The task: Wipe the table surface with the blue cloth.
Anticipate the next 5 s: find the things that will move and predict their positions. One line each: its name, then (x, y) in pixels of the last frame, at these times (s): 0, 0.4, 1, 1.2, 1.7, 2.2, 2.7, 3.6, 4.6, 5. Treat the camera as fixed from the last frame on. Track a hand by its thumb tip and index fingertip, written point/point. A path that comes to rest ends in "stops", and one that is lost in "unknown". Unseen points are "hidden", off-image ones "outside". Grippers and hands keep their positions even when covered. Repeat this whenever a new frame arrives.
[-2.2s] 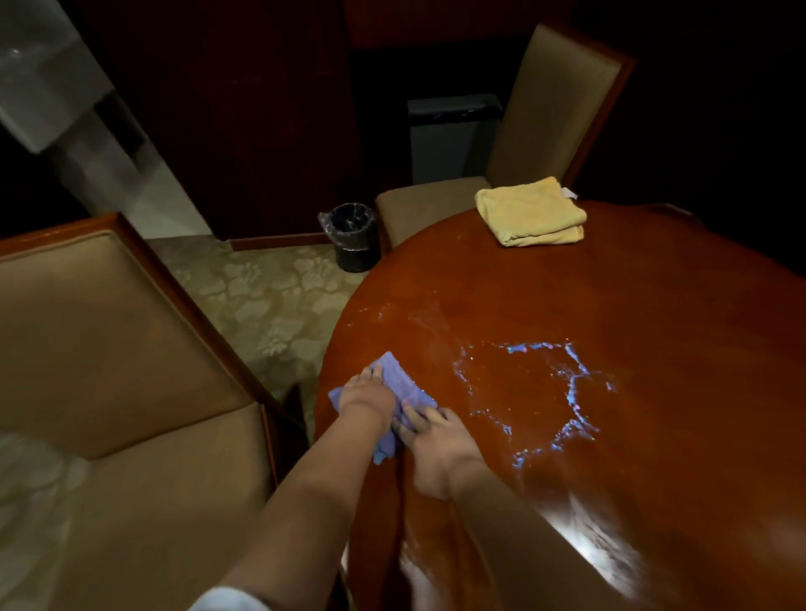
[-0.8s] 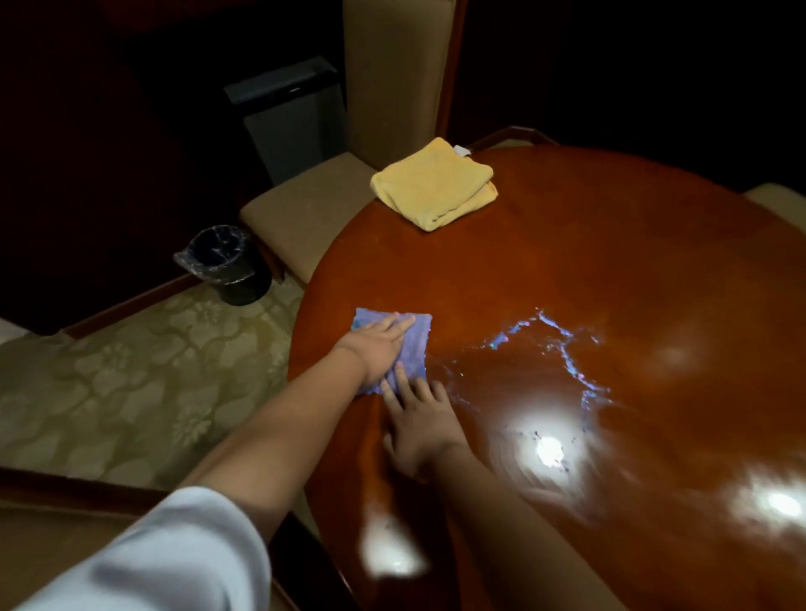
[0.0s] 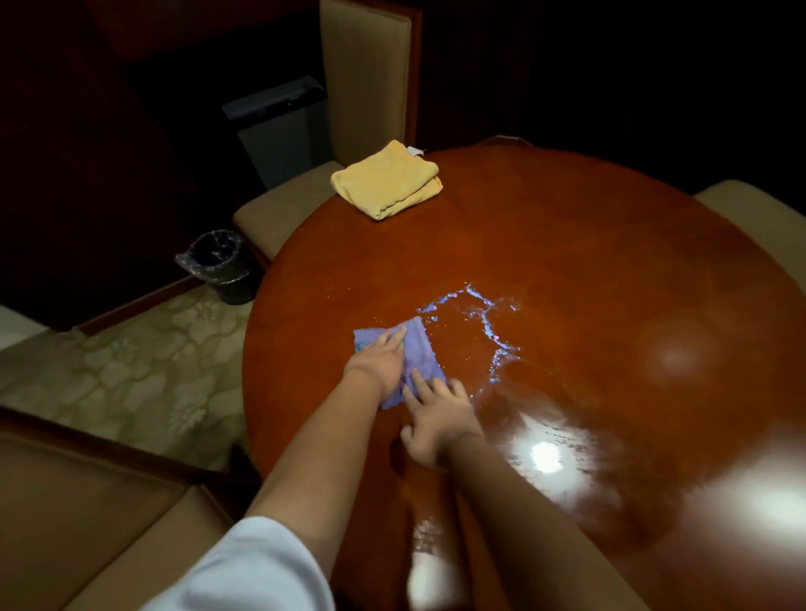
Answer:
blue-purple cloth: (401, 360) (387, 411) (427, 372) (426, 387) (472, 455) (477, 407) (463, 374) (538, 429) (536, 417) (553, 385)
left hand: (384, 376)/(402, 327) (375, 418)/(380, 371) (402, 379)/(405, 352) (402, 393)/(407, 361) (451, 461)/(427, 428) (446, 412)/(443, 405) (440, 383)/(438, 382) (500, 441)/(513, 423) (493, 392)/(493, 396) (516, 368)/(517, 375)
right hand: (403, 429)/(400, 381) (413, 483)/(402, 438) (432, 417)/(427, 382) (436, 437)/(429, 397) (509, 491)/(483, 448) (510, 416)/(493, 390) (488, 400)/(476, 368) (578, 436)/(564, 417) (521, 418)/(549, 399) (536, 387)/(560, 346)

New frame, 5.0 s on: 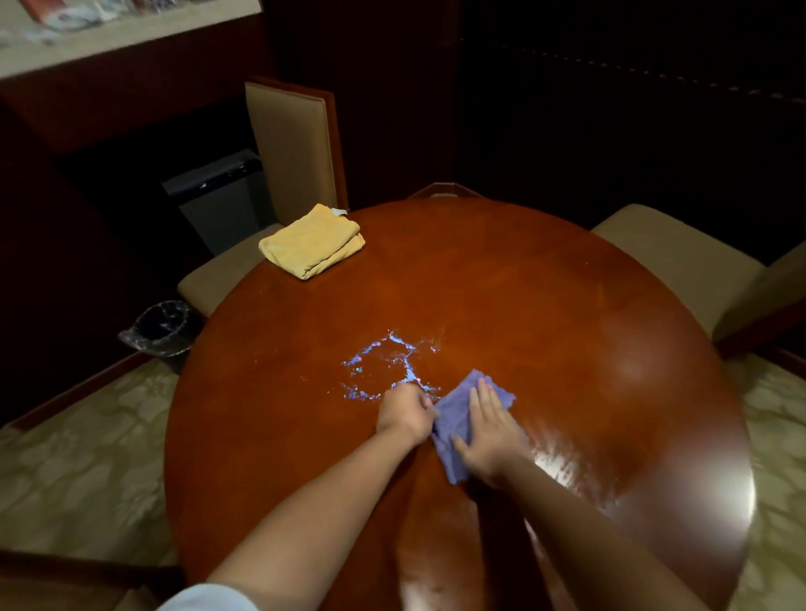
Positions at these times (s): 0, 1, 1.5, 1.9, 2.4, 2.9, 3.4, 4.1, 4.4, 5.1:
blue-purple cloth: (469, 421) (470, 375) (427, 399) (432, 403) (408, 434) (384, 390) (451, 436) (432, 424) (433, 422) (429, 433)
left hand: (434, 408)/(431, 417) (439, 376)/(440, 383) (391, 398)/(390, 404) (404, 400)/(405, 403) (371, 428)/(373, 433) (358, 375)/(357, 380) (430, 423)/(427, 428) (408, 383)/(408, 385) (406, 385)/(406, 386) (418, 393)/(417, 387)
right hand: (450, 426)/(476, 380) (446, 391)/(456, 344) (392, 413)/(419, 370) (400, 410)/(431, 368) (372, 437)/(417, 398) (359, 383)/(401, 361) (427, 437)/(481, 415) (407, 427)/(442, 428) (409, 447)/(414, 461) (422, 437)/(452, 407)

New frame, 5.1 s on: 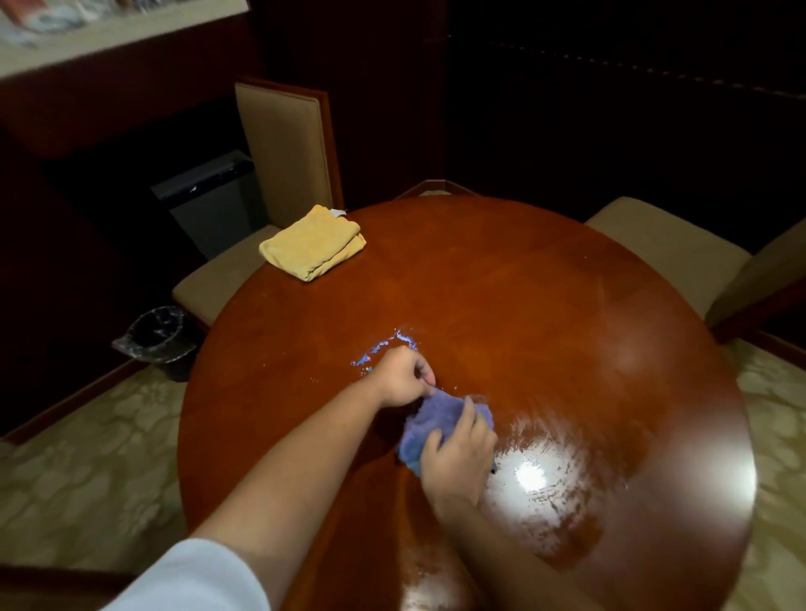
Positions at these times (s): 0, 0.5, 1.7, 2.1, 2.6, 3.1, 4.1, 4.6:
blue-purple cloth: (443, 428) (459, 451) (492, 436) (442, 403) (443, 404) (443, 405) (365, 364) (403, 419)
left hand: (431, 390)/(430, 384) (439, 435)/(440, 420) (445, 439)/(441, 424) (400, 399)/(388, 371) (422, 389)/(414, 361) (414, 388)/(406, 364) (343, 374)/(326, 346) (369, 435)/(355, 402)
right hand: (437, 433)/(464, 402) (494, 424)/(494, 411) (468, 439)/(481, 437) (418, 410)/(436, 396) (437, 394)/(466, 378) (435, 399)/(471, 388) (356, 373)/(340, 349) (387, 428)/(391, 412)

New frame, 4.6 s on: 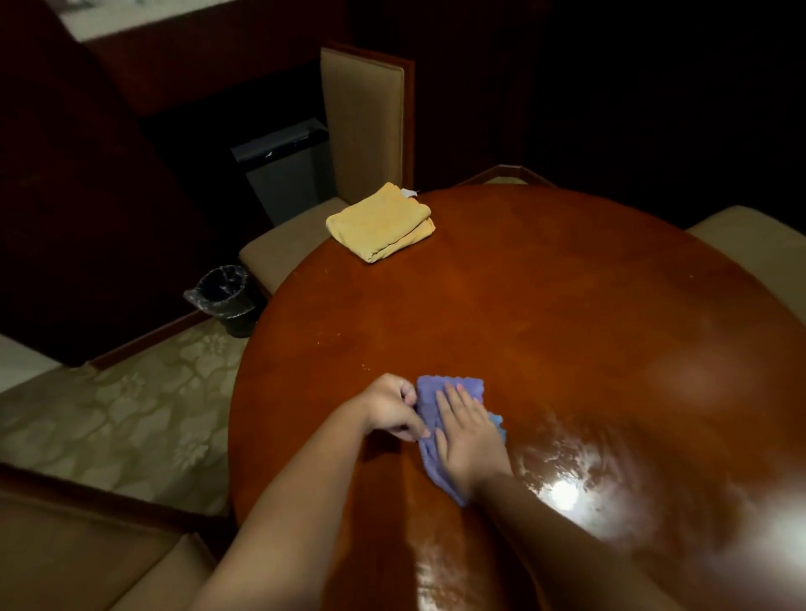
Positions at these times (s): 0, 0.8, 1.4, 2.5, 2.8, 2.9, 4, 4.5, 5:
blue-purple cloth: (455, 427) (368, 370) (399, 444) (388, 456) (353, 388) (344, 370) (333, 477) (372, 424) (342, 297)
left hand: (418, 439)/(408, 402) (322, 378)/(303, 359) (368, 457)/(365, 441) (334, 449)/(335, 451) (309, 377)/(310, 377) (302, 362)/(302, 360) (275, 480)/(287, 482) (318, 413)/(326, 413) (297, 291)/(308, 296)
right hand: (436, 433)/(441, 415) (344, 373)/(361, 355) (384, 438)/(393, 427) (360, 458)/(387, 445) (320, 398)/(354, 381) (313, 375)/(348, 361) (305, 500)/(329, 469) (337, 432)/(374, 417) (314, 294)/(351, 281)

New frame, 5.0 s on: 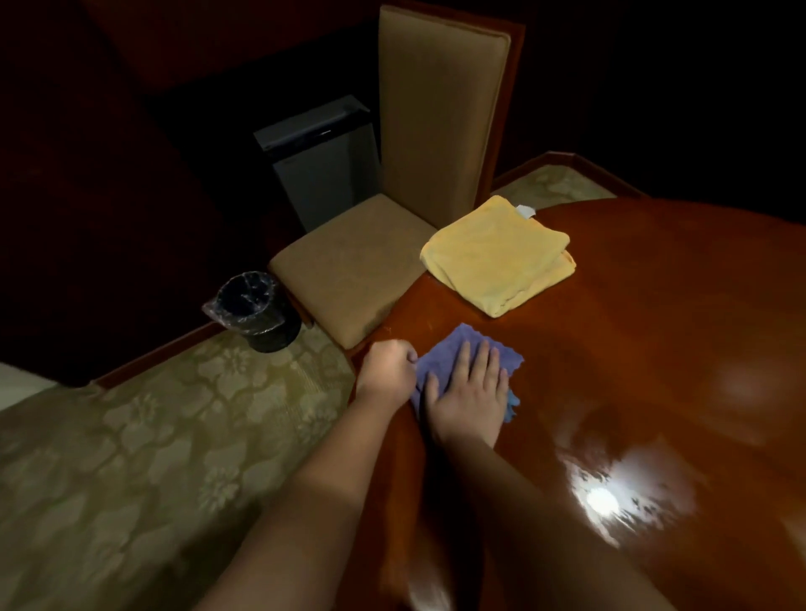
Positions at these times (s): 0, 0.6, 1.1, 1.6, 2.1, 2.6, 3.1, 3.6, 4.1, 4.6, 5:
blue-purple cloth: (466, 374) (407, 337) (379, 480) outside outside outside outside outside outside outside outside
left hand: (401, 363)/(415, 368) (369, 349)/(374, 351) (345, 503)/(334, 511) outside outside outside outside outside outside outside outside
right hand: (432, 374)/(469, 344) (385, 346)/(391, 307) (359, 515)/(347, 443) outside outside outside outside outside outside outside outside

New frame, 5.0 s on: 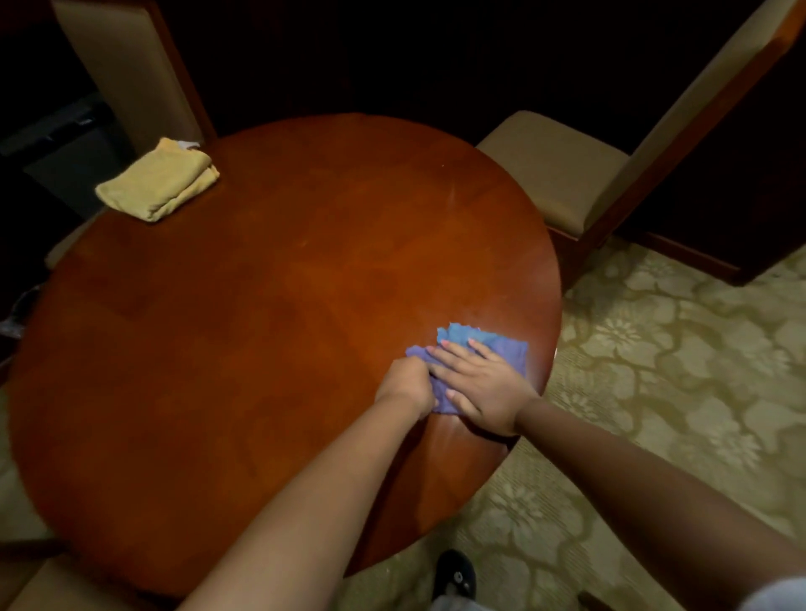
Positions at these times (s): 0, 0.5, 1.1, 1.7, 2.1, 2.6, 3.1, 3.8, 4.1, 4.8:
blue-purple cloth: (469, 368) (498, 315) (516, 249) (513, 257) (500, 290) (475, 367) (495, 382) (520, 258) (503, 224) (458, 170)
left hand: (432, 395)/(425, 385) (460, 335)/(453, 330) (475, 276)/(477, 267) (466, 291)/(461, 293) (447, 307)/(443, 317) (404, 406)/(413, 414) (444, 417)/(438, 423) (505, 285)/(488, 282) (486, 264)/(474, 260) (454, 205)/(448, 207)
right hand: (450, 389)/(431, 363) (476, 329)/(461, 310) (488, 266)/(473, 256) (502, 271)/(470, 249) (474, 307)/(456, 281) (446, 396)/(429, 351) (472, 415)/(461, 377) (506, 284)/(487, 266) (500, 240)/(468, 226) (459, 181)/(426, 182)

